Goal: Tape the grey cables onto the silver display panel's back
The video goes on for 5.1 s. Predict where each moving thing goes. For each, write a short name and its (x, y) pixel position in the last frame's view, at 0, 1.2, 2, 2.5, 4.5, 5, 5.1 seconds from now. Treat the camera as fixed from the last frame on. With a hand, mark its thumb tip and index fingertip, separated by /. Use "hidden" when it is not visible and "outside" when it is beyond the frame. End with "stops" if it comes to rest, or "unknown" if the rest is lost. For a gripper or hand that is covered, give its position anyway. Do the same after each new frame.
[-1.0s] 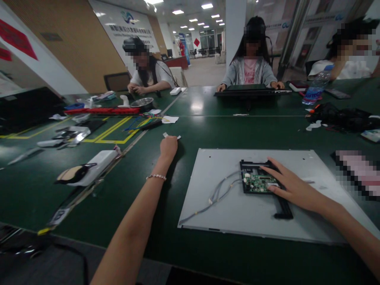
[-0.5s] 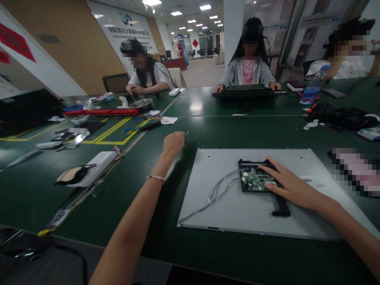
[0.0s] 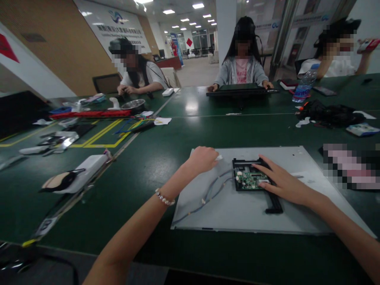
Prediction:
short white tape piece: (220, 158) (220, 160) hidden hidden (252, 158) stops
left hand: (218, 159)/(212, 160) (245, 196)/(247, 176) (245, 197)/(247, 174) (245, 196)/(246, 174) (245, 196)/(247, 174) (216, 155)/(218, 145) (205, 150)/(205, 143)
right hand: (261, 185)/(253, 165) (224, 161)/(217, 162) (258, 158)/(249, 152) (254, 161)/(244, 152) unknown

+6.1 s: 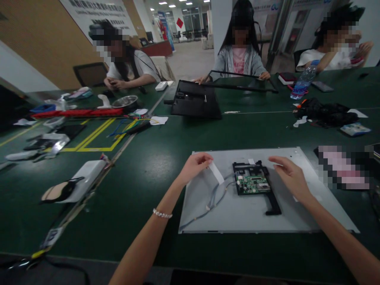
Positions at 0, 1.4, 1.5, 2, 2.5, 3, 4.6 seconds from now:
silver display panel: (256, 188) (256, 188) (256, 188) (256, 188) (256, 188) (256, 188) (241, 185)
long white tape strip: (216, 172) (222, 189) (222, 190) (225, 196) (227, 201) (172, 198) (172, 198)
left hand: (212, 162)/(213, 162) (219, 184)/(224, 181) (219, 184)/(224, 181) (221, 189)/(223, 188) (227, 199)/(224, 186) (212, 172)/(210, 160) (203, 168)/(194, 155)
right hand: (275, 168)/(269, 161) (236, 212)/(224, 204) (236, 213)/(224, 204) (236, 219)/(225, 207) (248, 219)/(235, 213) (278, 186)/(273, 167) (292, 174)/(295, 173)

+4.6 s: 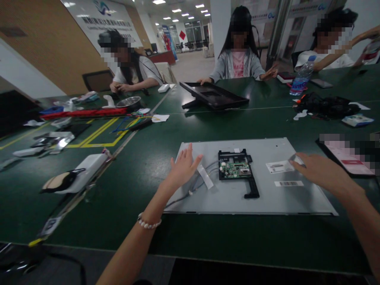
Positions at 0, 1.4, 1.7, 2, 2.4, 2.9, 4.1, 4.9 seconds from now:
silver display panel: (240, 175) (208, 173) (201, 173) (194, 173) (185, 170) (178, 171) (166, 167) (168, 165)
green circuit board in black bracket: (235, 167) (235, 167) (235, 167) (235, 167) (235, 167) (235, 167) (162, 158) (156, 147)
grey cables: (195, 187) (195, 187) (195, 187) (195, 187) (195, 187) (195, 187) (195, 187) (122, 162)
left hand: (201, 156)/(193, 144) (253, 215)/(254, 192) (253, 215)/(253, 191) (253, 216)/(252, 189) (251, 214)/(251, 194) (243, 208)/(251, 196) (178, 165)/(170, 154) (165, 145)/(163, 141)
right hand: (292, 161)/(296, 162) (282, 157)/(270, 159) (278, 159)/(265, 158) (273, 161)/(259, 157) (266, 170)/(248, 163) (247, 186)/(236, 173) (219, 184)/(213, 168) unknown

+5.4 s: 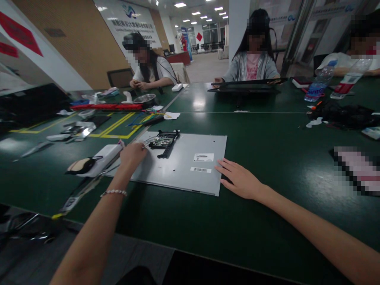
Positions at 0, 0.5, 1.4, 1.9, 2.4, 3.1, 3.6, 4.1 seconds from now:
silver display panel: (175, 161) (175, 161) (175, 162) (183, 165) (195, 168) (214, 172) (224, 176) (234, 178)
long white tape strip: (143, 145) (164, 122) (171, 129) stops
left hand: (146, 150)/(144, 150) (161, 126)/(163, 125) (138, 145)/(133, 147) (135, 146)/(134, 150) unknown
right hand: (221, 183)/(216, 167) (221, 182)/(216, 167) (221, 184)/(215, 168) (234, 179)/(226, 161) (253, 157)/(251, 146) (285, 154)/(275, 148) (296, 156)/(287, 150) (304, 159)/(296, 154)

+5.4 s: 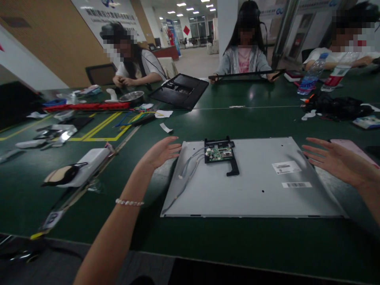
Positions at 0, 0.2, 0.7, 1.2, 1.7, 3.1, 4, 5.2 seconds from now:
silver display panel: (245, 176) (249, 176) (255, 176) (260, 178) stops
green circuit board in black bracket: (219, 152) (219, 152) (219, 152) (219, 152) (232, 155) (258, 166) (256, 169) (255, 169)
grey cables: (186, 173) (186, 173) (186, 173) (186, 173) (186, 173) (211, 187) stops
long white tape strip: (166, 127) (166, 127) (166, 127) (166, 127) (166, 127) (166, 127) (166, 127) (188, 135)
left hand: (175, 139)/(179, 138) (177, 140)/(181, 139) (184, 141)/(185, 140) (189, 144)/(189, 141) (210, 159)/(207, 134) (238, 179)/(240, 147) (234, 171)/(234, 144) (187, 140)/(189, 141)
right hand: (319, 141)/(308, 140) (320, 141)/(310, 140) (319, 144)/(311, 142) (305, 152)/(301, 146) (296, 157)/(296, 147) (295, 161)/(292, 150) (285, 168)/(278, 153) (284, 169)/(278, 154)

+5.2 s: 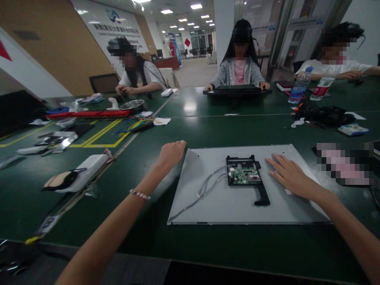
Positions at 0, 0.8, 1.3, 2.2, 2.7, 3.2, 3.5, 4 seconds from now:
long white tape strip: (183, 142) (196, 160) (197, 160) (196, 161) (194, 158) (195, 158) (196, 159) (197, 163)
short white tape piece: hidden (199, 165) (199, 165) (227, 153) (245, 158) stops
left hand: (182, 148)/(184, 148) (194, 151)/(200, 147) (194, 157)/(197, 148) (194, 158)/(196, 146) (195, 157)/(197, 147) (196, 157)/(197, 147) (196, 157)/(197, 148) (194, 153)/(196, 153)
right hand: (272, 175)/(267, 160) (275, 177)/(269, 161) (252, 170)/(245, 160) (230, 154)/(228, 154) (249, 159)/(246, 162) (248, 160)/(246, 163) (248, 159)/(246, 160) (255, 158)/(251, 156)

